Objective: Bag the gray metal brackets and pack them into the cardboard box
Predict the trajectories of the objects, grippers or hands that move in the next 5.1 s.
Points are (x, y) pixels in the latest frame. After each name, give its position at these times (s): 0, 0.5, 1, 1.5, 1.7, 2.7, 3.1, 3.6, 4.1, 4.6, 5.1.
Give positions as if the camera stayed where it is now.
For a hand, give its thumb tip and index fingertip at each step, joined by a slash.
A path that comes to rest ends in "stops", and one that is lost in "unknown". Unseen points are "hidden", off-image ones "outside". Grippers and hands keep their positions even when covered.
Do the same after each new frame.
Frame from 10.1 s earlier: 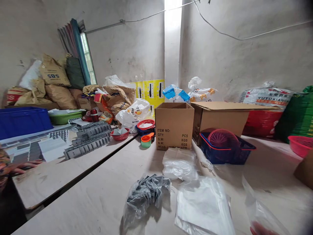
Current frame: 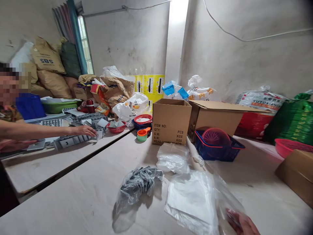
clear empty plastic bag: hidden (228, 199) (228, 202) (197, 205) (195, 205) (188, 208) (188, 207) (189, 207) (189, 205) stops

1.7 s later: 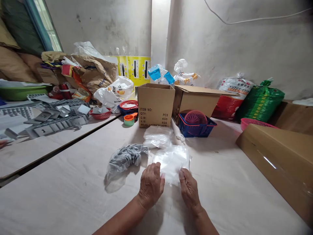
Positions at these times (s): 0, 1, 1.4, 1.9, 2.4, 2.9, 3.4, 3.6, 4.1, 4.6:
clear empty plastic bag: (171, 166) (167, 170) (167, 170) (167, 169) (167, 168) (168, 167) (168, 167) (168, 167) (167, 168) (166, 171)
left hand: (161, 173)/(162, 166) (154, 175)/(154, 178) (153, 176)/(155, 179) (155, 174)/(155, 179) (157, 175)/(155, 179) (157, 174)/(155, 180) (157, 173)/(154, 179) (157, 173)/(154, 180) (156, 172)/(154, 178) (155, 175)/(154, 180)
right hand: (181, 173)/(178, 176) (182, 183)/(176, 174) (180, 179)/(178, 175) (178, 179)/(177, 173) (178, 176)/(178, 173) (178, 178)/(178, 172) (177, 179)/(177, 172) (176, 180)/(175, 173) (178, 180)/(175, 177) (178, 185)/(174, 183)

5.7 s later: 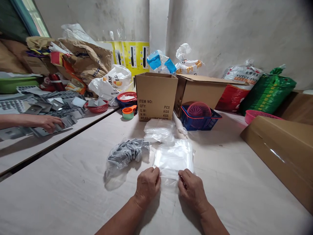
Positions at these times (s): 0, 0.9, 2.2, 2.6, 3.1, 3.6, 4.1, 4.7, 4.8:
left hand: (157, 174)/(157, 178) (159, 175)/(160, 178) (155, 173)/(159, 168) (156, 174)/(166, 172) (159, 176)/(170, 175) (162, 179)/(168, 177) (160, 178)/(167, 173) (158, 175)/(165, 168) (158, 174)/(166, 170)
right hand: (183, 179)/(179, 180) (183, 177)/(178, 175) (181, 177)/(174, 170) (185, 176)/(175, 173) (183, 178)/(176, 173) (185, 178)/(177, 173) (184, 178)/(176, 172) (183, 179)/(175, 172) (183, 177)/(177, 167)

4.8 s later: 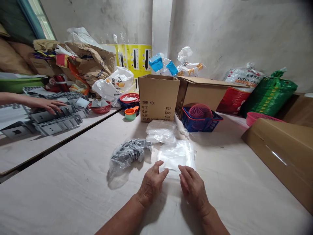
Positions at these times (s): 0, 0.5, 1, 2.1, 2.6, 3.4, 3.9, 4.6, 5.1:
left hand: (160, 173)/(168, 170) (161, 175)/(169, 171) (160, 174)/(163, 165) (156, 176)/(159, 177) stops
right hand: (185, 177)/(179, 167) (185, 178)/(179, 173) (183, 179)/(179, 175) stops

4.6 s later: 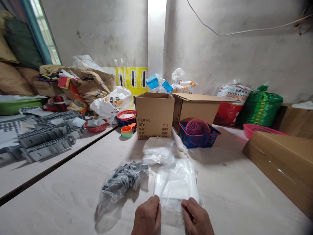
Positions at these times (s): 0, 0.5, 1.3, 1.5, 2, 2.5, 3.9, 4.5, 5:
left hand: (158, 205)/(159, 212) (157, 205)/(159, 211) (157, 205)/(158, 211) (158, 204)/(159, 210) (158, 204)/(158, 210) (158, 204)/(158, 210) (156, 206)/(159, 206) stops

